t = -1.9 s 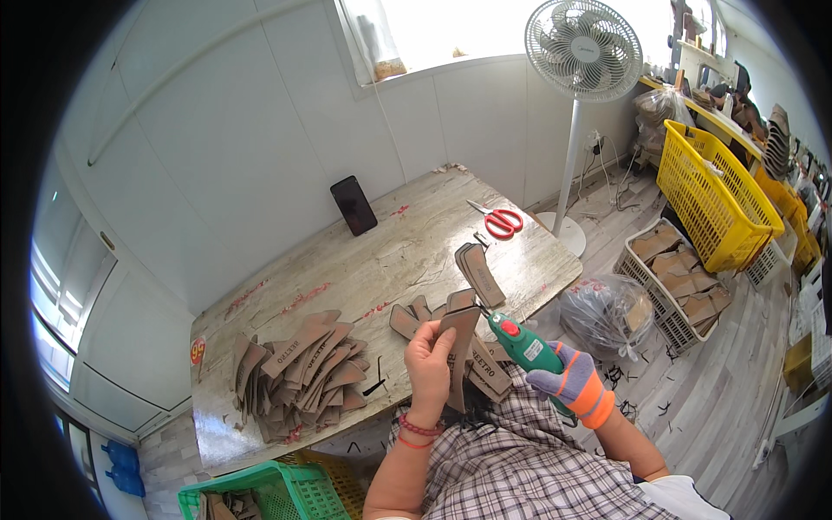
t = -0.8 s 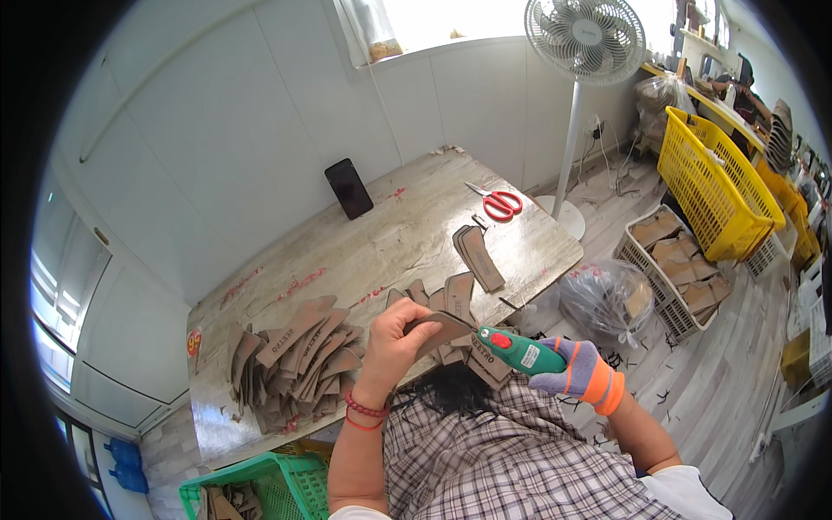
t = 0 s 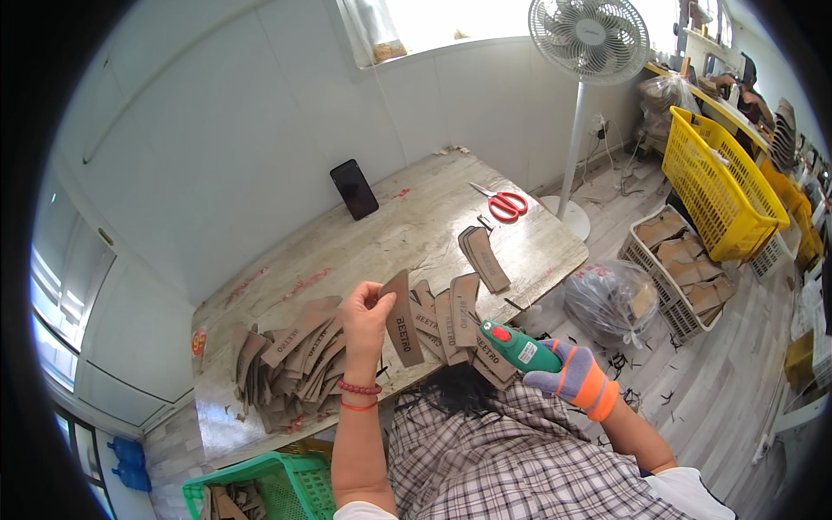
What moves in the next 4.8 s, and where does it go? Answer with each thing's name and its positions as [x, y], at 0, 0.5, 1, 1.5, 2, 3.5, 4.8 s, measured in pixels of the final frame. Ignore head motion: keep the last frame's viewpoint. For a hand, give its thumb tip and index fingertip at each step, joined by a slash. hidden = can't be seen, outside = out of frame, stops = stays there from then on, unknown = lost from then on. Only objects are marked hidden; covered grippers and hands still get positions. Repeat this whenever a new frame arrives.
green electric scissors: [520, 348] [512, 355] [501, 362] [502, 359] [499, 356] [485, 334] [508, 333]
brown BEETRO fabric piece: [402, 318] [428, 300] [405, 323] [421, 317] [427, 321] [303, 322] [303, 322]
brown BEETRO fabric piece: hidden hidden hidden hidden hidden [431, 307] [445, 340]
left hand: [393, 294]/[391, 293] [429, 339]/[430, 334] [440, 332]/[429, 320] [450, 337]/[447, 328] [453, 340]/[454, 337] [408, 295]/[407, 296] [435, 314]/[438, 312]
right hand: [524, 381]/[530, 354] [514, 385]/[523, 364] [501, 393]/[515, 370] [504, 392]/[518, 365] [499, 385]/[513, 364] [484, 365]/[496, 342] [507, 363]/[514, 341]

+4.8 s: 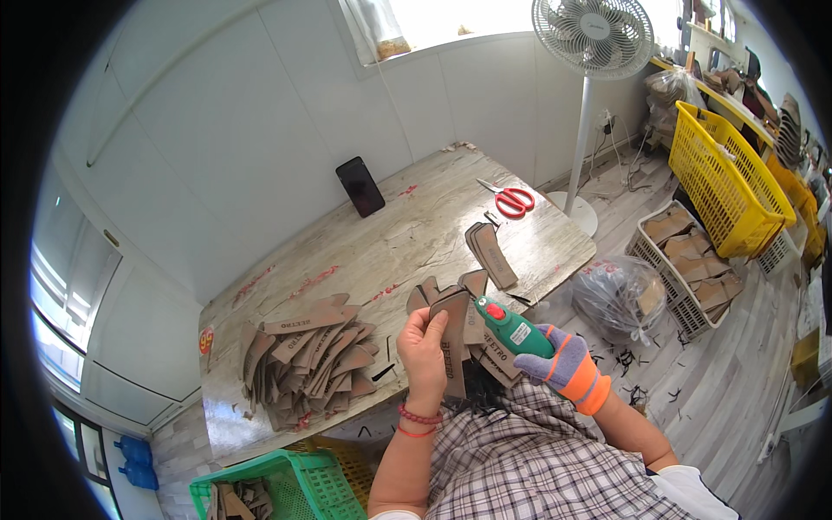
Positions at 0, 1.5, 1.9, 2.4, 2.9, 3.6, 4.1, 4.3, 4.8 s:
green electric scissors: [515, 330] [515, 353] [513, 337] [514, 348] [505, 356] [500, 349] [517, 349] [511, 347] [492, 337]
brown BEETRO fabric piece: [452, 338] [446, 341] [448, 332] [422, 337] [410, 318] [423, 323] [308, 327] stops
left hand: [441, 312]/[445, 310] [446, 335]/[444, 332] [447, 319]/[443, 319] [437, 341]/[437, 337] [445, 327]/[445, 323] [455, 345]/[455, 337] [427, 316]/[400, 303] [417, 313]/[399, 310] [407, 301]/[407, 301]
right hand: [514, 361]/[522, 339] [525, 386]/[530, 352] [519, 371]/[524, 346] [515, 375]/[525, 357] [508, 386]/[520, 364] [504, 379]/[514, 355] [518, 374]/[527, 362] [515, 375]/[522, 359] [493, 368]/[504, 345]

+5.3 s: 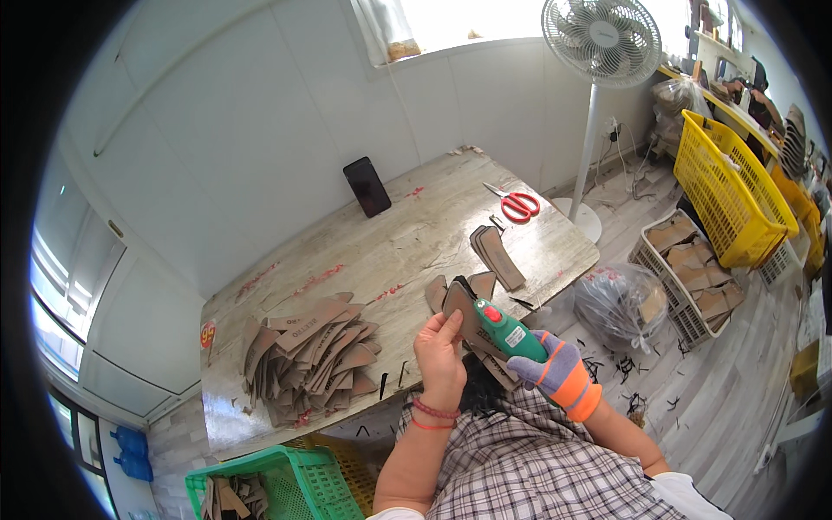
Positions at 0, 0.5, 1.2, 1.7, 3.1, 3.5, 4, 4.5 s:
green electric scissors: [510, 333] [517, 334] [517, 343] [515, 355] [506, 363] [508, 363] [509, 359] [523, 348]
brown BEETRO fabric piece: [463, 316] [458, 340] [445, 330] [443, 338] [419, 325] [418, 321] [428, 318] [331, 313]
left hand: [456, 314]/[455, 311] [451, 318]/[453, 312] [438, 322]/[437, 320] [442, 337]/[436, 333] [447, 336]/[444, 333] [449, 335]/[447, 331] [459, 338]/[459, 335] [352, 312]/[353, 310]
right hand: [510, 362]/[516, 342] [517, 364]/[522, 344] [523, 375]/[527, 349] [525, 388]/[530, 357] [508, 392]/[521, 370] [511, 392]/[522, 370] [512, 388]/[523, 363] [525, 376]/[531, 361]

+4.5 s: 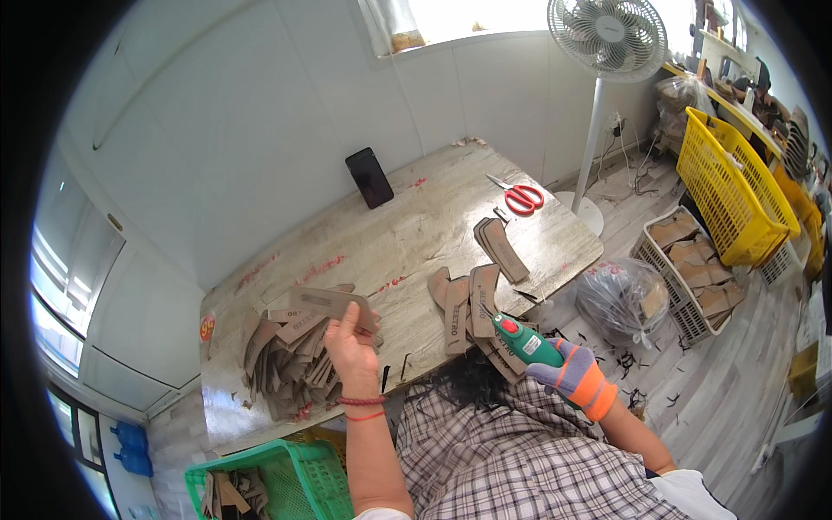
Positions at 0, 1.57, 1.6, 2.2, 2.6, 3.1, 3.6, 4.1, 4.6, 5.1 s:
green electric scissors: [526, 342] [518, 329] [518, 329] [525, 332] [527, 338] [526, 347] [523, 352] [525, 338] [511, 350] [508, 349]
brown BEETRO fabric piece: [331, 305] [310, 314] stops
brown BEETRO fabric piece: [456, 315] [477, 307] [478, 308] [469, 342] [459, 333] [452, 328] [458, 342] [406, 291] [415, 312] [424, 315]
left hand: [353, 304]/[354, 303] [463, 306]/[456, 308] [466, 308]/[458, 310] [458, 317]/[460, 315] [451, 317]/[455, 316] [448, 322]/[447, 323] [460, 335]/[456, 332] [378, 287]/[379, 287] [445, 327]/[446, 326] [453, 326]/[454, 324]
right hand: [529, 370]/[534, 354] [518, 357]/[524, 343] [519, 356]/[524, 343] [530, 359]/[532, 346] [533, 368]/[535, 352] [533, 378]/[537, 353] [534, 381]/[537, 352] [528, 368]/[532, 351] [512, 379]/[523, 362] [511, 379]/[522, 361]

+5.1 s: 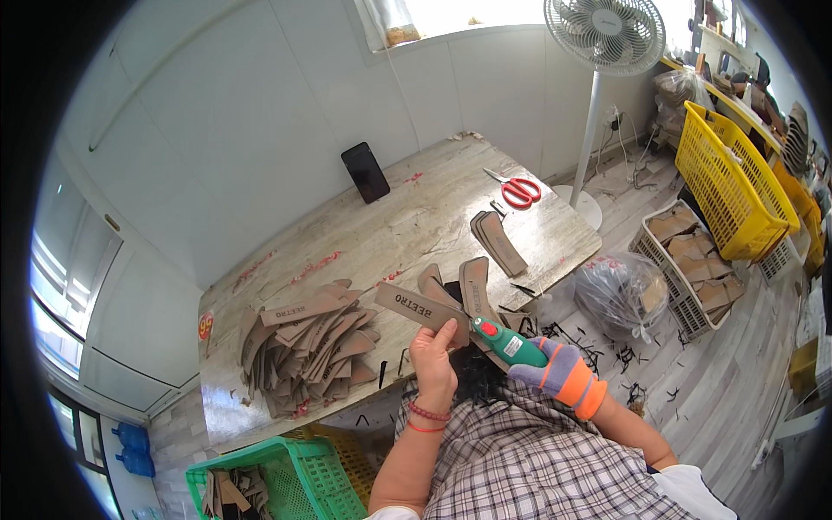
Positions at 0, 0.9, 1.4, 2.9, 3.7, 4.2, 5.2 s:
green electric scissors: [507, 343] [508, 344] [510, 342] [521, 329] [498, 324] [516, 314] [531, 323]
brown BEETRO fabric piece: [421, 309] [413, 317] [416, 318] [341, 315] stops
brown BEETRO fabric piece: [474, 287] [474, 287] [474, 287] [474, 287] [436, 297] [471, 290] [462, 317]
left hand: [451, 320]/[452, 318] [446, 309]/[439, 304] [450, 311]/[447, 306] [444, 298]/[422, 290] [408, 280]/[404, 277] [458, 289]/[457, 285] [452, 300]/[456, 296]
right hand: [509, 373]/[521, 355] [511, 373]/[522, 353] [510, 373]/[523, 356] [521, 357]/[530, 344] [498, 356]/[510, 333] [516, 345]/[524, 326] [532, 356]/[537, 331]

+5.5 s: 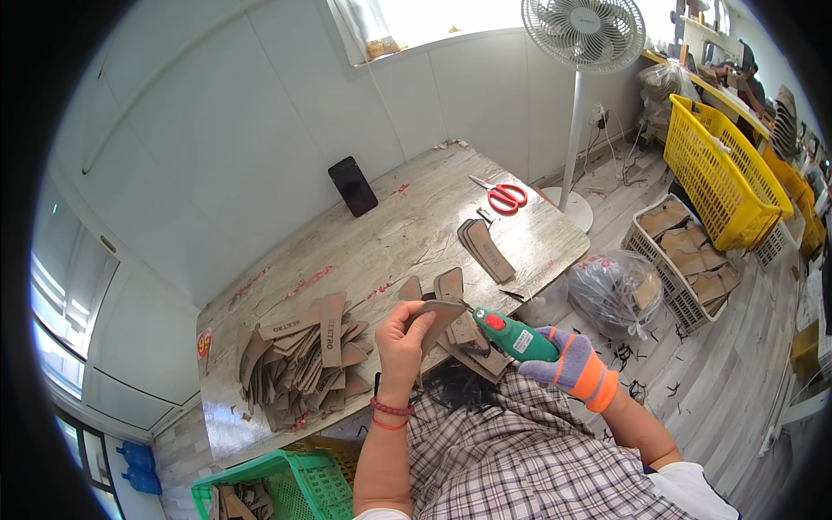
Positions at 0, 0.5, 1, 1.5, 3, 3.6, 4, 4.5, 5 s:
brown BEETRO fabric piece: [439, 321] [439, 331] [327, 340] [329, 328] [329, 328] [329, 328] [329, 328] [329, 328] hidden
brown BEETRO fabric piece: [411, 291] [411, 291] [411, 291] [369, 286] [449, 336] [430, 321] [434, 328] [445, 343] hidden
left hand: [431, 315]/[433, 311] [433, 326]/[432, 324] [365, 299]/[352, 296] [375, 289]/[370, 287] [443, 309]/[445, 304] [426, 315]/[427, 312] [429, 322]/[427, 319] [446, 336]/[443, 332] [334, 291]/[323, 281]
right hand: [519, 370]/[524, 342] [517, 380]/[523, 347] [524, 374]/[531, 352] [502, 364]/[511, 345] [510, 354]/[517, 335] [519, 371]/[523, 337] [523, 381]/[524, 344] [519, 383]/[521, 345] [529, 373]/[534, 348]

